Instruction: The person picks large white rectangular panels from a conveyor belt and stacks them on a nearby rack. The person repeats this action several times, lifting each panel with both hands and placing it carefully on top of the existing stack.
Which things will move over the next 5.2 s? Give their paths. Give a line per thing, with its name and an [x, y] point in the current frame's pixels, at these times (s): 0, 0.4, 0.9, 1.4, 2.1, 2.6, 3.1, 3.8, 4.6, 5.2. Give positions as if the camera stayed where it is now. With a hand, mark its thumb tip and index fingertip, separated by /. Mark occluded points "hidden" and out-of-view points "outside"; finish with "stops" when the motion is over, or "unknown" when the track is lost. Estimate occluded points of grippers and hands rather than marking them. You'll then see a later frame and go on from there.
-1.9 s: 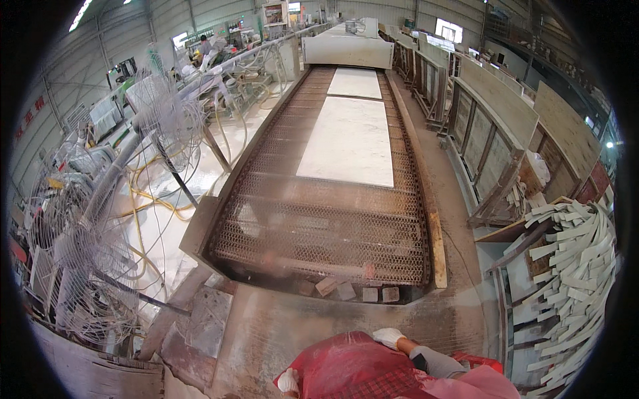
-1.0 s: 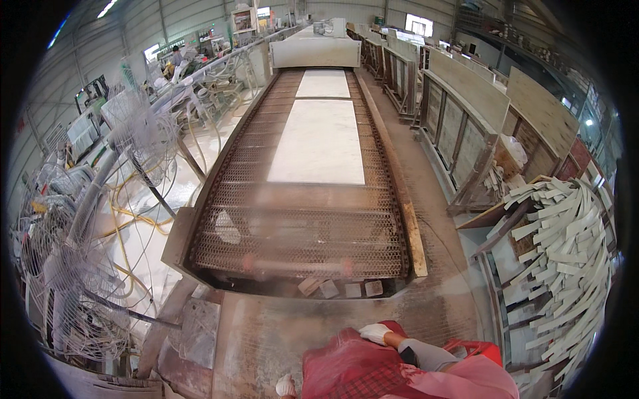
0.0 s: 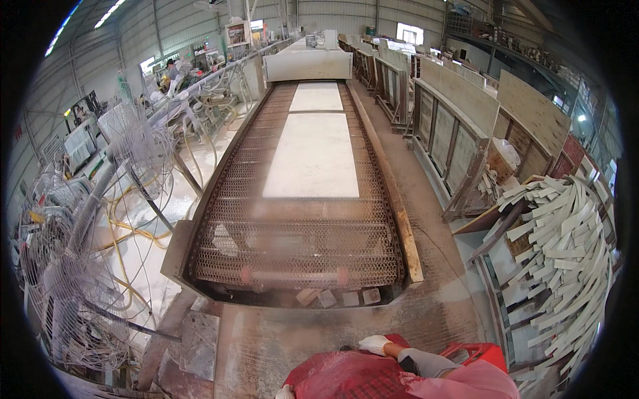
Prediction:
left hand: [288, 382]/[289, 382] [285, 383]/[289, 384] [286, 387]/[291, 389] [288, 387]/[294, 389] [292, 387]/[296, 388] [292, 387]/[297, 389] [292, 387]/[293, 389] [251, 333]/[254, 331] [270, 210]/[263, 204] [266, 204]/[260, 209]
right hand: [361, 348]/[362, 347] [360, 349]/[362, 347] [362, 348]/[363, 346] [364, 348]/[365, 346] [366, 348]/[365, 346] [367, 349]/[364, 347] [363, 346]/[363, 344] [344, 285]/[342, 278] [349, 204]/[358, 201] [362, 203]/[366, 209]

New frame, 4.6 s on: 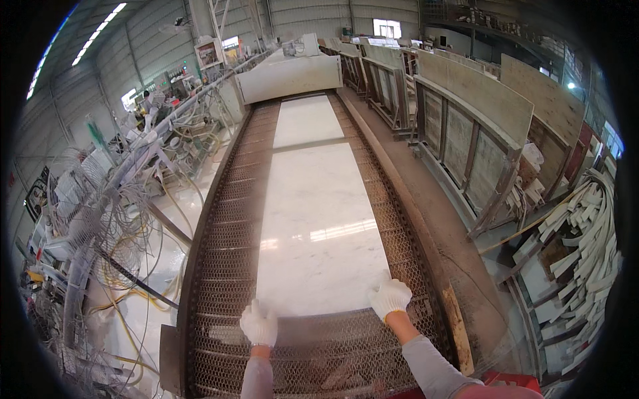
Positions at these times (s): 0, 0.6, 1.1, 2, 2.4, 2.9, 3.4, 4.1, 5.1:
large white rectangular marble panel: [318, 219] [318, 225] [312, 246] [303, 364] [294, 372] [295, 362] [303, 331] [287, 337] hidden
left hand: [270, 312]/[259, 304] [263, 301]/[256, 305] [251, 330]/[241, 328] outside outside outside outside outside unknown
right hand: [376, 288]/[388, 279] [393, 279]/[397, 281] [384, 329]/[385, 329] outside outside outside [307, 346]/[303, 337] [288, 221]/[304, 221] outside

